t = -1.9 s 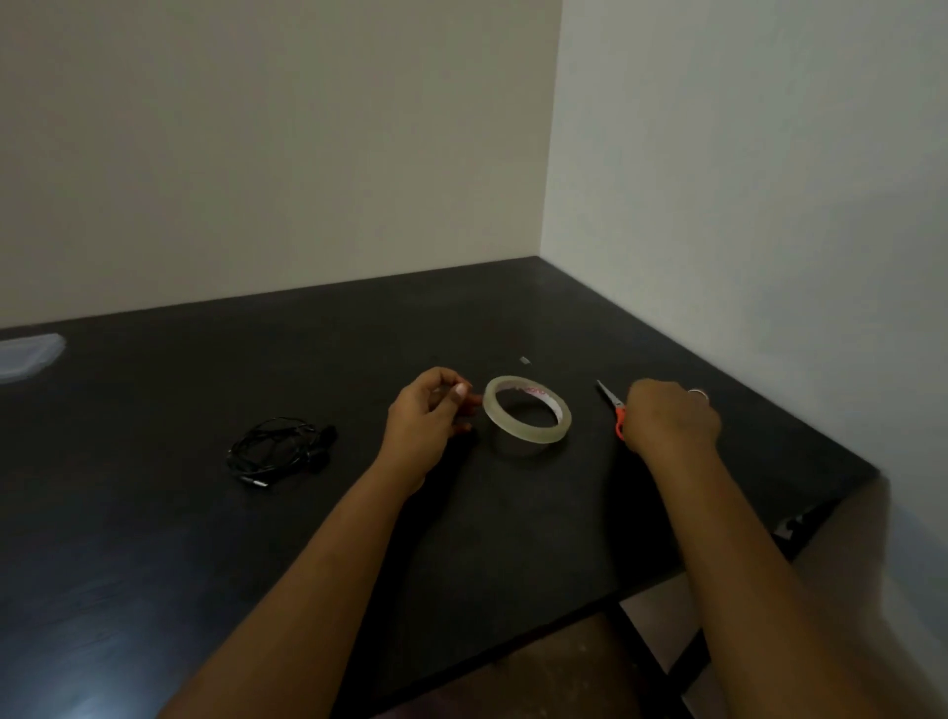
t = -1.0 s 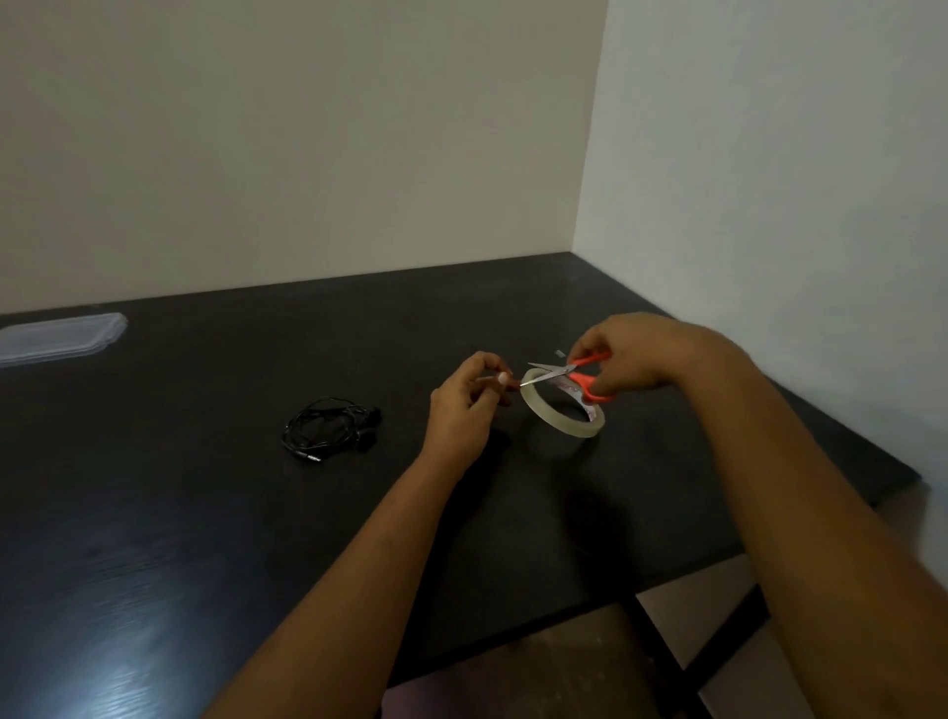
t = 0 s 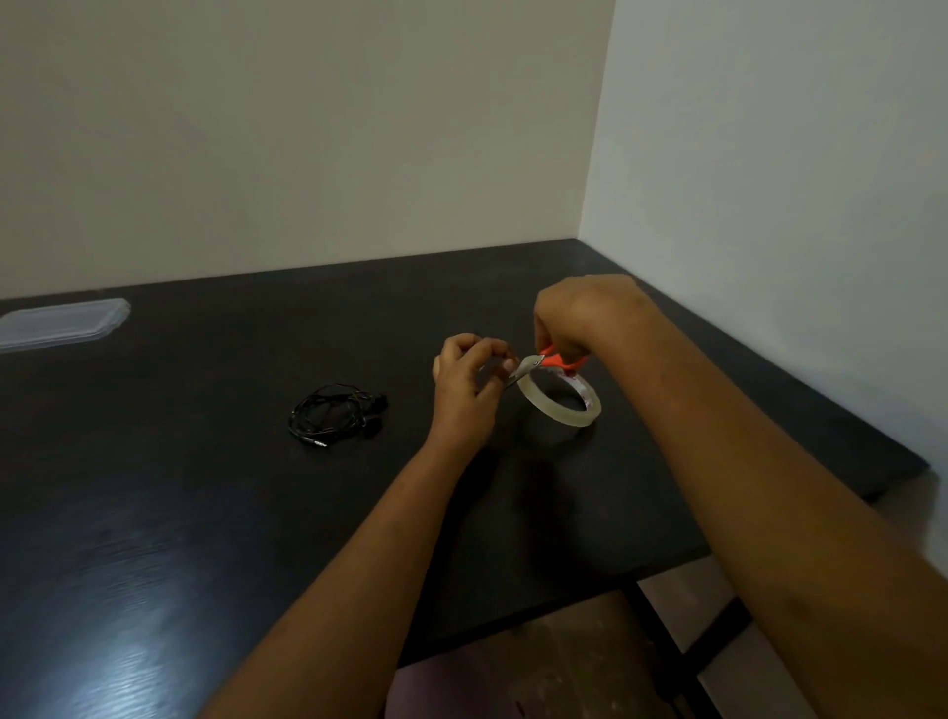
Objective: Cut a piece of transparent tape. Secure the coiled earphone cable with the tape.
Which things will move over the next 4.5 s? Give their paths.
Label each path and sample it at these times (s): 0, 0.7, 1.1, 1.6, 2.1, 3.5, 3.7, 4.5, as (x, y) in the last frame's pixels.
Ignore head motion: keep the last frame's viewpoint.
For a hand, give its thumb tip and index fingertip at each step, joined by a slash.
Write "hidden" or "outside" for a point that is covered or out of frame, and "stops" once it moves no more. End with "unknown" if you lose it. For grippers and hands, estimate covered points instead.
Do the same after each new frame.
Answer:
orange-handled scissors: (545, 360) (625, 378) (619, 355) stops
roll of transparent tape: (560, 390) (547, 404) (550, 402) (626, 412) stops
piece of transparent tape: hidden hidden (528, 350) (470, 357) (285, 352) (310, 365) (296, 366) (280, 376)
coiled black earphones: (336, 415) (336, 415) (336, 415) (336, 415) (336, 415) (320, 414) (286, 402) (281, 408)
left hand: (507, 365)/(515, 360) (494, 345)/(502, 357) (509, 344)/(521, 346) (454, 342)/(461, 335) (281, 353)/(280, 345) (289, 404)/(288, 400) (268, 390)/(273, 379) (274, 380)/(285, 366)
right hand: (559, 358)/(547, 352) (623, 393)/(650, 389) (555, 394)/(560, 364) (474, 332)/(457, 339) (299, 332)/(278, 359) (309, 361)/(294, 358) (299, 363)/(276, 352) (286, 377)/(269, 360)

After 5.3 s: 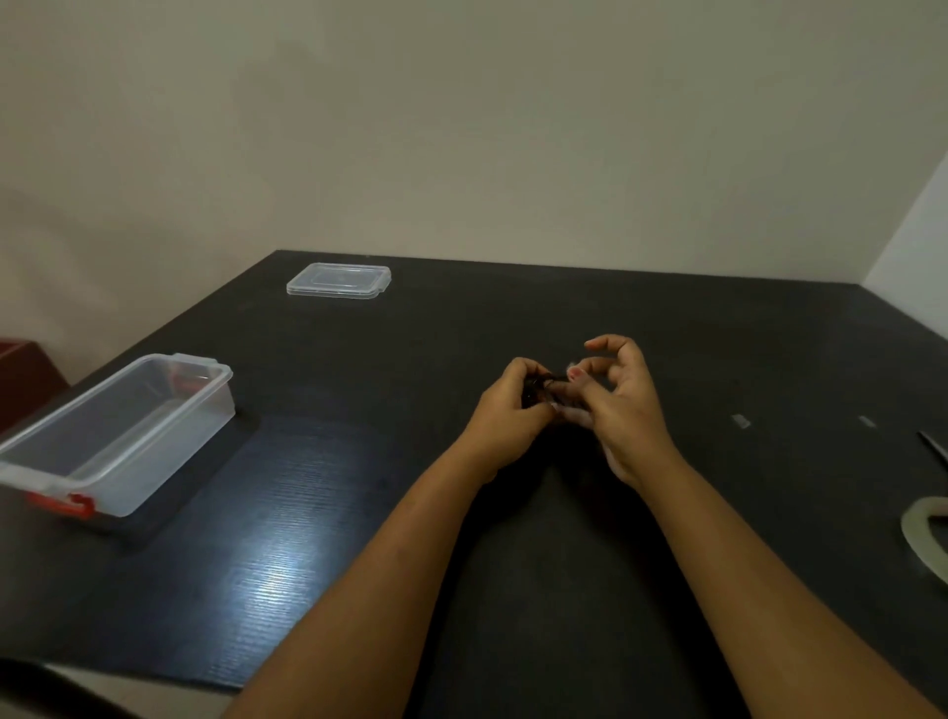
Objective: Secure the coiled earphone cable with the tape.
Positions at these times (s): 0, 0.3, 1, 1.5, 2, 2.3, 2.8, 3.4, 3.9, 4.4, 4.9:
coiled black earphones: (539, 397) (542, 397) (551, 398) (569, 399) (572, 400) (568, 395) (557, 398) (555, 402) (558, 404) (561, 408) (563, 411)
left hand: (556, 404)/(554, 378) (538, 379)/(554, 376) (543, 370)/(547, 373) (578, 391)/(578, 369) (573, 384)/(579, 363) (572, 384)/(572, 366) (552, 385)/(562, 362) (550, 377)/(546, 377) (545, 369)/(542, 371) (546, 370)/(543, 374) (553, 373)/(548, 379)
right hand: (570, 368)/(584, 342) (570, 367)/(577, 345) (565, 368)/(572, 349) (566, 364)/(583, 351) (566, 365)/(576, 351) (570, 359)/(572, 346) (566, 368)/(571, 355) (564, 371)/(568, 361) (564, 375)/(546, 362) (564, 374)/(547, 368) (551, 389)/(546, 375)

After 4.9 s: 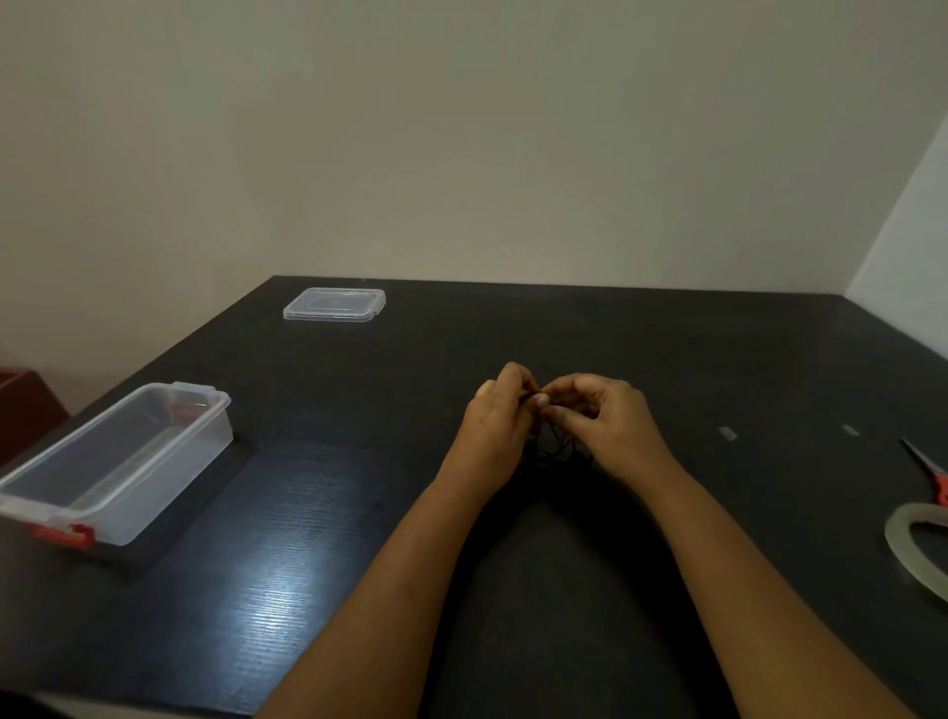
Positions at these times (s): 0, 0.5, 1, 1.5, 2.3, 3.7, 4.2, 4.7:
coiled black earphones: (552, 428) (550, 427) (544, 420) (539, 410) (538, 414) (543, 408) stops
left hand: (542, 392)/(537, 397) (543, 392)/(540, 401) (537, 394)/(542, 393) (526, 385)/(539, 387) (524, 379)/(536, 387) (539, 388)/(535, 393) (535, 386)/(542, 369) (537, 381)/(549, 365)
right hand: (541, 408)/(536, 394) (543, 403)/(537, 399) (547, 397)/(540, 395) (542, 387)/(546, 386) (538, 389)/(524, 379) (545, 391)/(543, 382) (547, 386)/(550, 380) (549, 379)/(535, 357)

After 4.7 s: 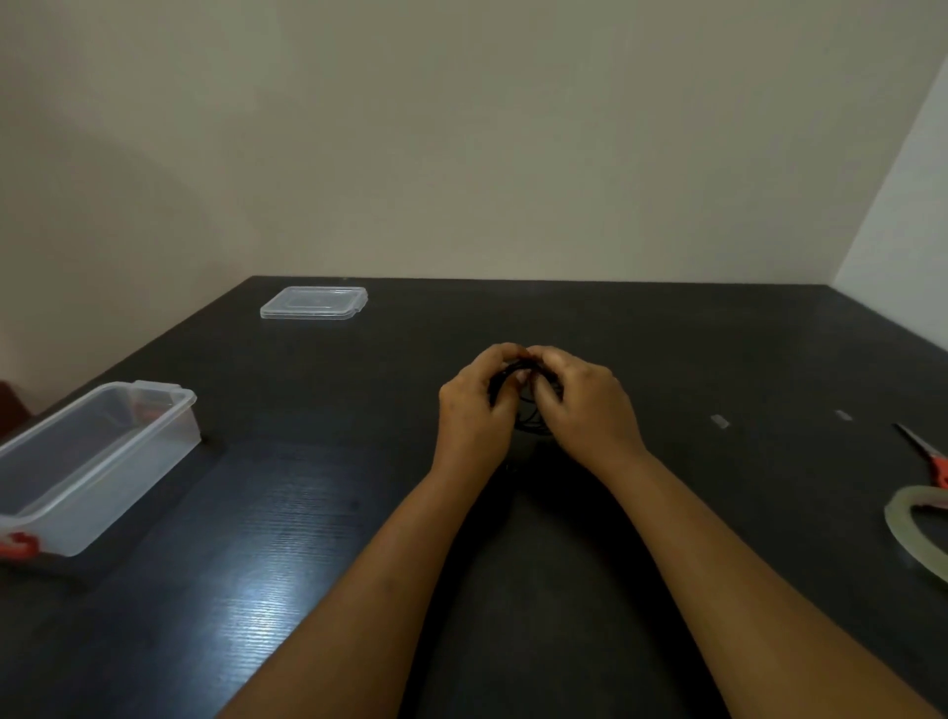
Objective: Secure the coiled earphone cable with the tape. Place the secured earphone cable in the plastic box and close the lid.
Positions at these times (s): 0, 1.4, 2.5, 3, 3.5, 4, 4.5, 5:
coiled black earphones: (527, 397) (530, 408) (353, 374) (305, 358) (419, 404) (420, 420) (434, 435) (434, 435)
clear plastic box with red latches: (89, 467) (89, 467) (89, 467) (227, 417) (414, 420) (452, 430) stops
left hand: (520, 370)/(533, 353) (501, 368)/(523, 368) (130, 405)/(81, 384) (115, 460)/(116, 400) (328, 435)/(342, 375) (368, 423)/(381, 379) (292, 339)/(293, 351) (258, 314)/(251, 308)
right hand: (533, 368)/(518, 346) (531, 367)/(532, 349) (355, 368)/(348, 346) (302, 348)/(291, 333) (409, 398)/(397, 398) (416, 413)/(405, 410) (369, 366)/(343, 370) (356, 329)/(354, 310)

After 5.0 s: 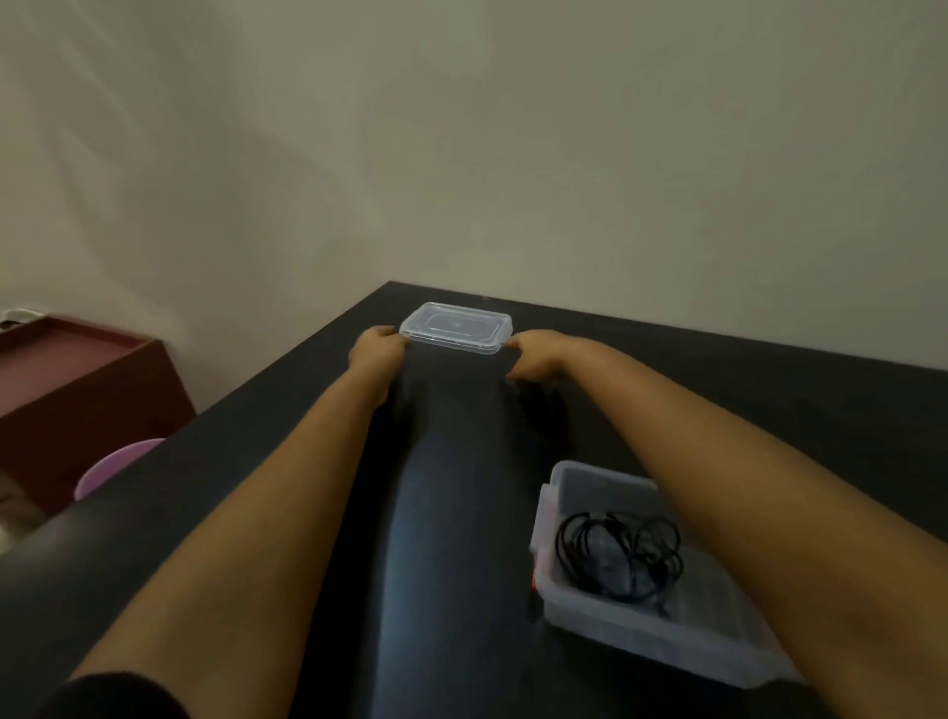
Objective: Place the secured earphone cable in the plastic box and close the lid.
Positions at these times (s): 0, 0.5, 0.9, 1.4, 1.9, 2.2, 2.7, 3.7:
clear plastic box with red latches: (664, 581) (664, 581) (664, 581) (664, 581) (664, 581) (664, 581) (636, 572) (633, 561)
clear plastic lid: (456, 328) (464, 331) (554, 346) (688, 524) (672, 545) (662, 539) (663, 540) (660, 531)
left hand: (405, 341)/(396, 330) (424, 313)/(417, 314) (481, 346)/(475, 327) (557, 532)/(553, 488) (549, 519)/(548, 490) (542, 520)/(543, 498) (554, 538)/(536, 488) (558, 511)/(547, 479)
right hand: (511, 378)/(506, 349) (511, 364)/(500, 337) (625, 356)/(615, 367) (823, 519)/(818, 516) (788, 567)/(798, 552) (777, 562)/(788, 540) (770, 582)/(757, 576) (758, 545)/(752, 554)

